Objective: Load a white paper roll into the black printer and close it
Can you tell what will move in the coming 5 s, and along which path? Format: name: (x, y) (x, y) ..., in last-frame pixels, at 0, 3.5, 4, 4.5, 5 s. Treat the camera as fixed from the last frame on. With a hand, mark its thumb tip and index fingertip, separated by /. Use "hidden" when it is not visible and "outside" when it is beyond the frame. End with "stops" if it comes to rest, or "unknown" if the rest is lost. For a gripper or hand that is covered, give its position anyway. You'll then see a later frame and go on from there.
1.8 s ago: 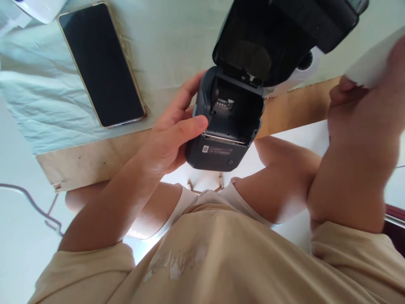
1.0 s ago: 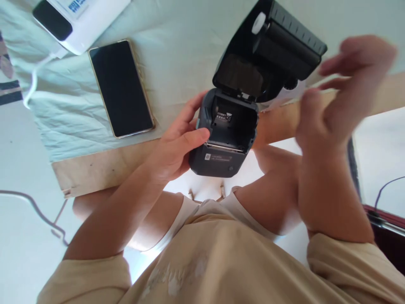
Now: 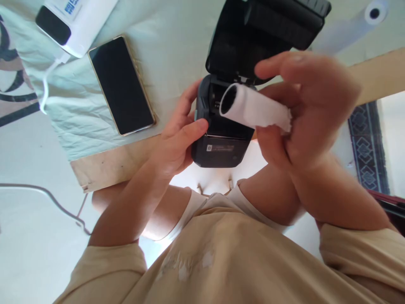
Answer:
white paper roll with wide core: (253, 107) (225, 158) (232, 154) (216, 154) (229, 126)
left hand: (209, 111)/(208, 84) (209, 126)/(211, 88) (195, 96)/(212, 90) (185, 95)/(205, 105) (215, 114)/(220, 98)
right hand: (252, 132)/(259, 74) (247, 136)/(243, 71) (236, 139)/(238, 81) (238, 159)/(241, 72) (236, 133)/(234, 79)

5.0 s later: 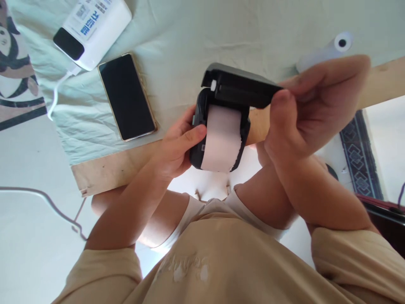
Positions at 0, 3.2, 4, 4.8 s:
white paper roll with wide core: (223, 133) (266, 72) stops
white paper roll with narrow core: (326, 51) hidden (224, 123) (221, 135)
left hand: (211, 123)/(216, 109) (207, 121)/(204, 97) (213, 126)/(207, 97) (218, 142)/(206, 96)

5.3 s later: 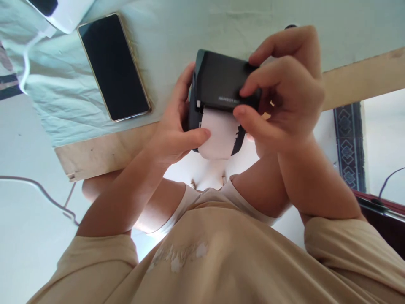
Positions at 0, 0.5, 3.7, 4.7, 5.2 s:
white paper roll with wide core: (289, 29) (289, 29) (289, 29) (289, 29) (289, 51)
white paper roll with narrow core: (219, 133) (216, 143) hidden (346, 30) (346, 30)
left hand: (212, 130)/(206, 67) (193, 113)/(197, 61) (210, 109)/(203, 66) stops
right hand: (237, 115)/(235, 96) (234, 128)/(241, 54) unknown

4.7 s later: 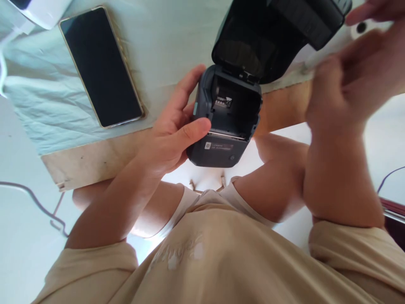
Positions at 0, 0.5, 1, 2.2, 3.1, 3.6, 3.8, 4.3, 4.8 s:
white paper roll with wide core: (300, 61) (300, 59) (295, 83) hidden (226, 126) (226, 132) (228, 136) (223, 150) (227, 166)
left hand: (208, 117)/(201, 69) (208, 117)/(200, 66) (208, 118)/(200, 69) (210, 118)/(197, 67) (210, 125)/(202, 68) (218, 140)/(202, 64) (221, 143)/(202, 65) (213, 139)/(200, 68) (222, 147)/(218, 97)
right hand: (318, 70)/outside (269, 60)/(279, 35) (294, 95)/(304, 49) unknown

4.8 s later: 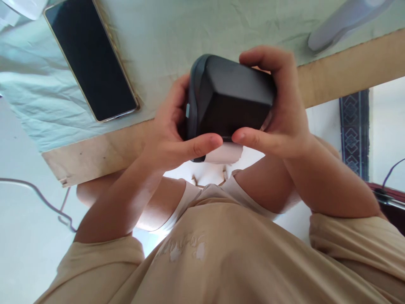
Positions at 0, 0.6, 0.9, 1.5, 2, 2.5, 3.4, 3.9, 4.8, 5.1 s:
black portable printer: (228, 103) (226, 102) (233, 93) (213, 89) (219, 90) (221, 84) (222, 92) (218, 94) (215, 98) (214, 98)
white paper roll with wide core: (224, 153) (222, 151) (233, 149) (206, 140) (207, 133) (217, 104) (231, 117) (340, 48) (295, 39) (295, 39)
white paper roll with narrow core: (347, 22) (347, 22) (347, 22) (347, 22) (347, 22) (347, 22) (347, 22) (347, 22) (347, 22) (356, 8)
left hand: (219, 134)/(214, 82) (211, 129)/(214, 79) (189, 84)/(212, 57) (164, 71)/(185, 73) (166, 74)/(185, 76) (192, 81)/(204, 90) (206, 104)/(217, 90) (189, 80)/(214, 90) (198, 85)/(212, 92) (197, 83)/(213, 91)
right hand: (233, 145)/(233, 62) (230, 145)/(238, 63) (250, 135)/(245, 50) (232, 138)/(218, 41) (246, 118)/(243, 44) (260, 73)/(262, 82) (234, 125)/(247, 105) (330, 56)/(304, 41) (313, 33)/(310, 10) (313, 42)/outside

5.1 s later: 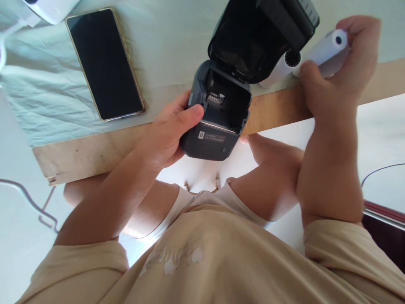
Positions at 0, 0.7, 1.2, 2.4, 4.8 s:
white paper roll with narrow core: (324, 52) (322, 56) (382, 48) (222, 99) (211, 127)
left hand: (205, 95)/(216, 102) (205, 96)/(213, 105) (208, 96)/(214, 102) (204, 108)/(211, 104) (205, 146)/(195, 73)
right hand: (296, 71)/(320, 35) (302, 79)/(317, 46) (353, 63)/(395, 7) (238, 109)/(233, 115) (233, 117)/(235, 91)

